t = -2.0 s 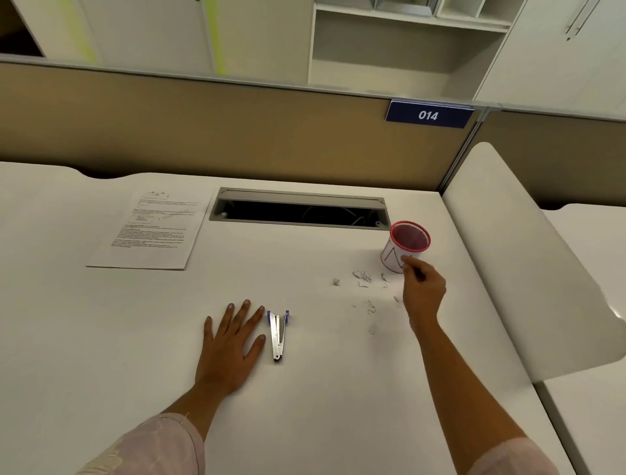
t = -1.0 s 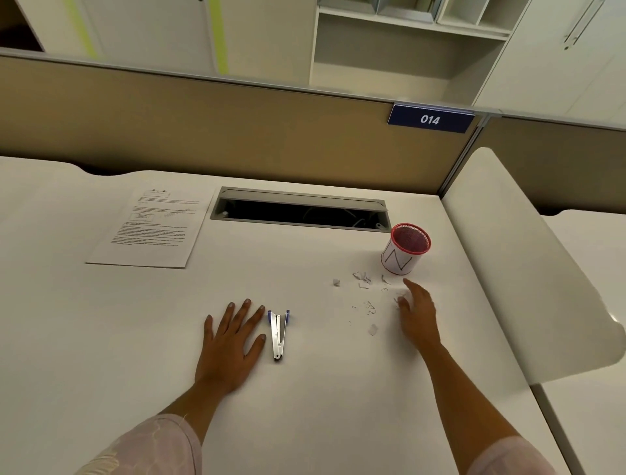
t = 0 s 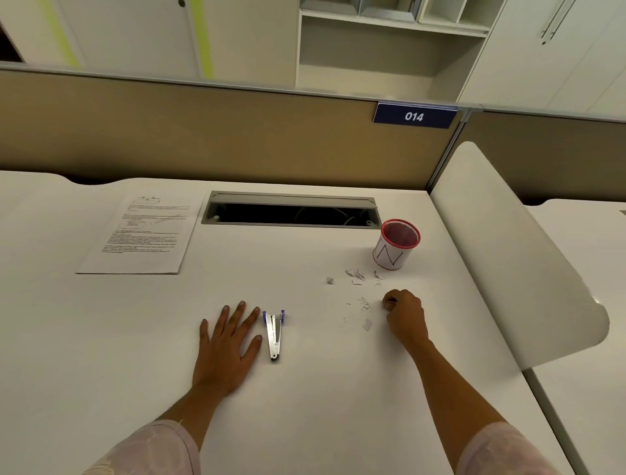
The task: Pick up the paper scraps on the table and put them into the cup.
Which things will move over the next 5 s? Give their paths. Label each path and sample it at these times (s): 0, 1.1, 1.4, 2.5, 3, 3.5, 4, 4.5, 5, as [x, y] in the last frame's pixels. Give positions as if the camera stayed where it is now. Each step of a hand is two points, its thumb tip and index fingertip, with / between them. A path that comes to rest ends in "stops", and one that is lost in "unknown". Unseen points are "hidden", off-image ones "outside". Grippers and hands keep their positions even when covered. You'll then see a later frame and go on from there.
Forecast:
white paper scraps: [387, 301] [407, 233] hidden hidden hidden hidden hidden hidden hidden
thin white paper scrap: [378, 277] [378, 277] [378, 277] [372, 284] [374, 314] [387, 302] [417, 228] hidden hidden
right hand: [397, 311]/[384, 305] [409, 227]/[409, 227] [405, 228]/[403, 223] [384, 298]/[373, 280] [384, 318]/[377, 318] [385, 309]/[382, 303] [408, 230]/[413, 224] [397, 233]/[393, 225] [355, 287]/[343, 270]

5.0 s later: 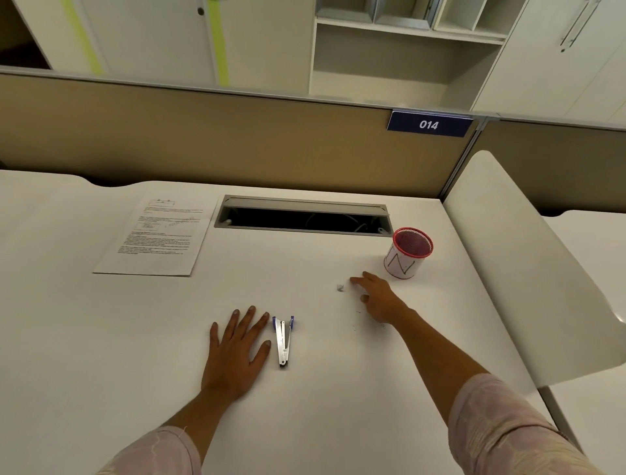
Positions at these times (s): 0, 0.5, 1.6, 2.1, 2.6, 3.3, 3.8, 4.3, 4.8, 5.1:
clump of torn paper scraps: [360, 283] [363, 298] [421, 238] hidden hidden hidden hidden hidden hidden hidden
small crumpled paper scrap: [340, 288] [340, 288] [340, 288] [340, 288] [335, 289] hidden hidden hidden [385, 303] [404, 264]
right hand: [365, 295]/[354, 278] [371, 296]/[363, 293] [428, 243]/[421, 237] [406, 244]/[399, 237] [352, 298]/[336, 286] [388, 316]/[373, 307] [381, 328]/[368, 318] [380, 319]/[374, 319] [388, 303]/[385, 298] [404, 263]/[405, 258]

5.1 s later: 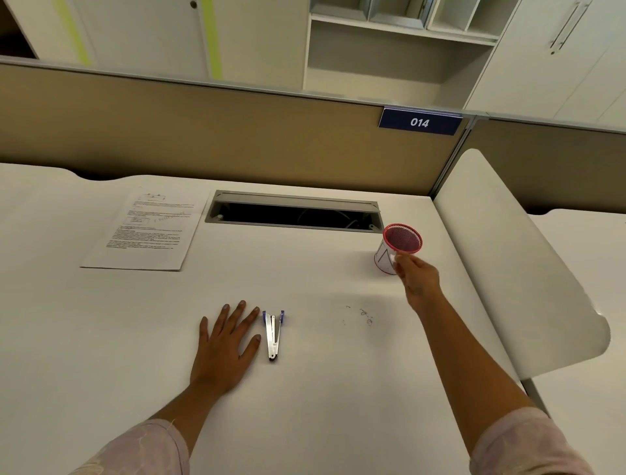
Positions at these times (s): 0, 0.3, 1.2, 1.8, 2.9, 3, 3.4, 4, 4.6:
small crumpled paper scrap: [393, 259] [411, 233] hidden hidden hidden hidden hidden hidden hidden
tiny paper bits: [365, 314] [365, 314] [365, 314] [365, 314] [348, 320] [348, 321] hidden hidden [351, 320]
right hand: [394, 258]/[395, 253] [415, 233]/[415, 229] [372, 280]/[357, 271] [384, 326]/[377, 305] [340, 337]/[361, 310] [344, 328]/[360, 305] [353, 322]/[347, 318] [360, 326]/[352, 317] [371, 307]/[364, 299]

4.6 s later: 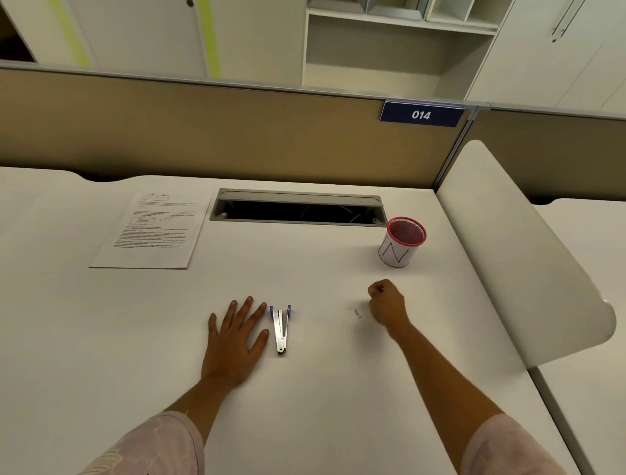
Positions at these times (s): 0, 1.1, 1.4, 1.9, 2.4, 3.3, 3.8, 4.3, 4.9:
right hand: [377, 300]/[370, 292] [413, 229]/[406, 222] [379, 250]/[373, 242] [367, 309]/[352, 306] [369, 321]/[357, 311] [372, 317]/[359, 315] [381, 295]/[368, 293] [407, 230]/[409, 228] [411, 231]/[409, 225]

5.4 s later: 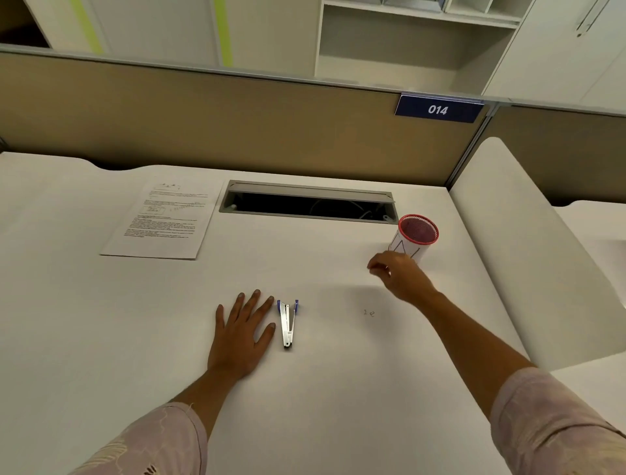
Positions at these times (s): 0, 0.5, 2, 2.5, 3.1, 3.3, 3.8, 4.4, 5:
tiny paper bits: [369, 313] hidden hidden [363, 307] [362, 308] [361, 309] [359, 306] [377, 289] [426, 225]
right hand: [373, 269]/[370, 268] [371, 319]/[372, 294] [371, 316]/[358, 312] [370, 308]/[361, 309] [371, 311]/[360, 309] [366, 312]/[360, 310] [361, 306]/[364, 308] [370, 283]/[369, 287] [428, 222]/[429, 224]

